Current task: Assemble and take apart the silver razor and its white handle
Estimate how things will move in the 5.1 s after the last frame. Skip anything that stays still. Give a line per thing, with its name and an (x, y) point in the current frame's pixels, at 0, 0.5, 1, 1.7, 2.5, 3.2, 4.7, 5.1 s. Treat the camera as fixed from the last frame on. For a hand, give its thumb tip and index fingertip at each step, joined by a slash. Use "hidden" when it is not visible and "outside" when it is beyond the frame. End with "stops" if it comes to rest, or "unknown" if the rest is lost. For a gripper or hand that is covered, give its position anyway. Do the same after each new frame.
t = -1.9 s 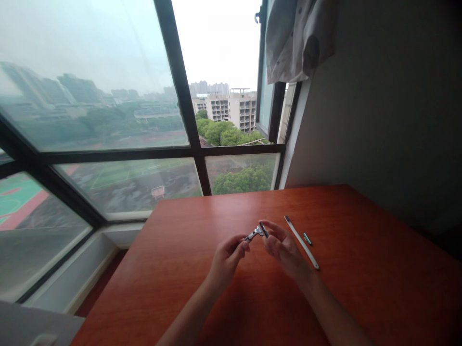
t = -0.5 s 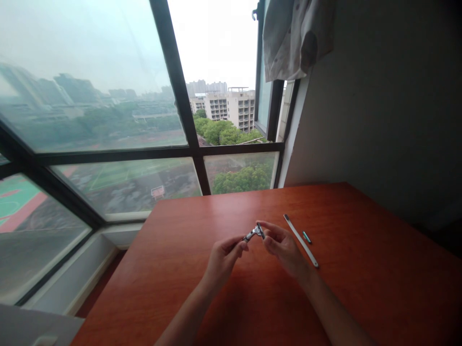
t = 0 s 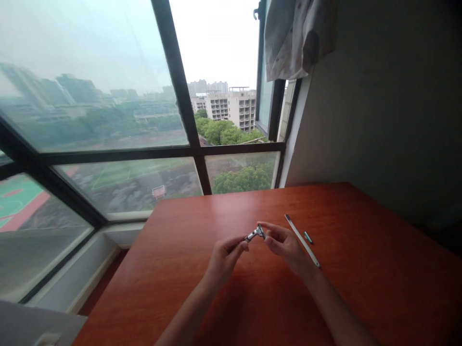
silver razor: (248, 238) (248, 237) (247, 232) (261, 238) (283, 228) (288, 237) stops
left hand: (248, 243)/(251, 244) (248, 242)/(251, 243) (247, 240)/(248, 233) (254, 244)/(252, 241) (250, 245)/(251, 244) (244, 255)/(253, 250) (243, 257)/(252, 251) (243, 258)/(253, 250)
right hand: (264, 239)/(256, 225) (265, 235)/(257, 222) (264, 230)/(257, 224) (262, 230)/(258, 229) (286, 233)/(286, 235) (246, 249)/(240, 240) (247, 249)/(240, 244) (248, 250)/(240, 245)

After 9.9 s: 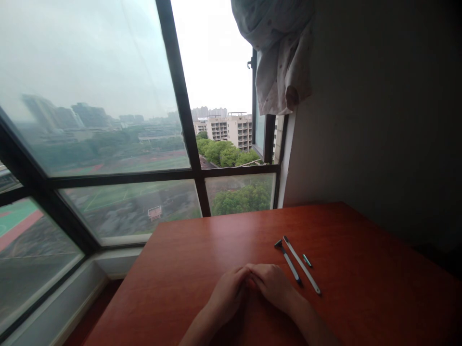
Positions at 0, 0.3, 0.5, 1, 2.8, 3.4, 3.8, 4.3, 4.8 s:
left hand: (245, 286)/(257, 279) (245, 286)/(257, 280) (244, 286)/(257, 279) (245, 286)/(257, 281) (245, 289)/(257, 283) (251, 278)/(259, 283) (252, 277)/(259, 285) (252, 277)/(255, 289) (253, 279)/(255, 289)

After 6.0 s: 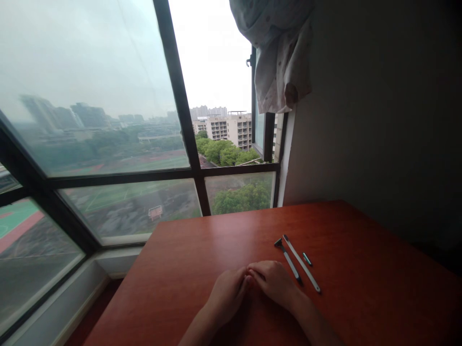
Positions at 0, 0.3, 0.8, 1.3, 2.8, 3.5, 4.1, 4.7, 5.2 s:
left hand: (249, 277)/(256, 278) (249, 277)/(255, 279) (248, 281)/(255, 283) (248, 282)/(255, 284) (245, 284)/(256, 272) (246, 284)/(256, 268) stops

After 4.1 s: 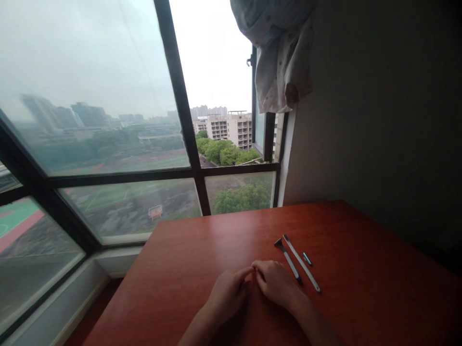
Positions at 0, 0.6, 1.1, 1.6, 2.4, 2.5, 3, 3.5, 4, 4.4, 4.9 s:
silver razor: (289, 259) (289, 259) (289, 259) (289, 259) (289, 259) (289, 259) (288, 259) (258, 266) (242, 264) (239, 265) (238, 266)
long white handle: (302, 262) (302, 262) (302, 262) (302, 262) (302, 262) (302, 262) (297, 263) (264, 268) (247, 269) stops
small green razor cartridge: (308, 259) (308, 259) (308, 259) (308, 259) (308, 259) (308, 259) hidden hidden hidden (252, 264) (252, 263)
left hand: (246, 284)/(257, 268) (249, 276)/(256, 269) (250, 278)/(255, 268) (247, 286)/(258, 268) (246, 285)/(256, 270) (246, 284)/(256, 272) (251, 280)/(257, 281) (251, 285)/(255, 264) (247, 287)/(249, 261) stops
right hand: (259, 272)/(255, 275) (257, 272)/(254, 274) (257, 271)/(255, 274) (261, 272)/(256, 274) (266, 258)/(259, 257) (279, 249)/(271, 248) (302, 258)/(293, 253) (268, 263)/(260, 261) (252, 266)/(246, 264) (254, 268)/(246, 265) (255, 268)/(245, 261)

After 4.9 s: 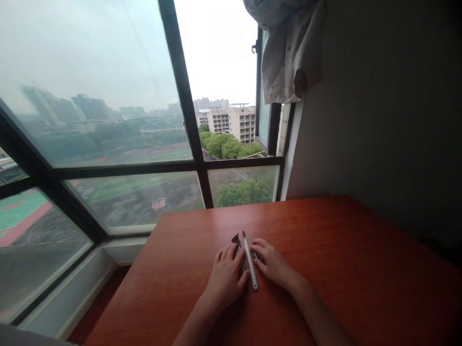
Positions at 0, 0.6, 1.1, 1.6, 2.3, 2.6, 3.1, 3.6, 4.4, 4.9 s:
right hand: (257, 260)/(248, 252) (261, 257)/(247, 253) (265, 248)/(256, 245) (269, 247)/(265, 251) stops

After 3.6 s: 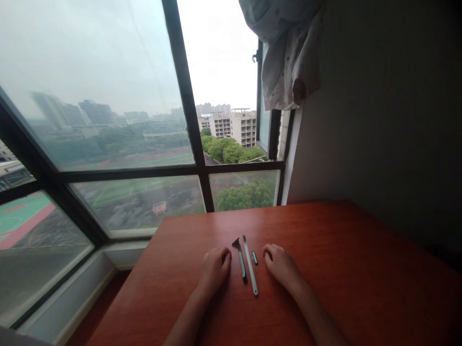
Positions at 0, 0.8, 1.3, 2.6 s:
left hand: (228, 255)/(231, 259) (239, 265)/(246, 255) (238, 267)/(238, 263) (249, 259)/(251, 264)
right hand: (269, 254)/(264, 257) (268, 254)/(263, 257) (268, 254)/(264, 257) (258, 252)/(252, 242)

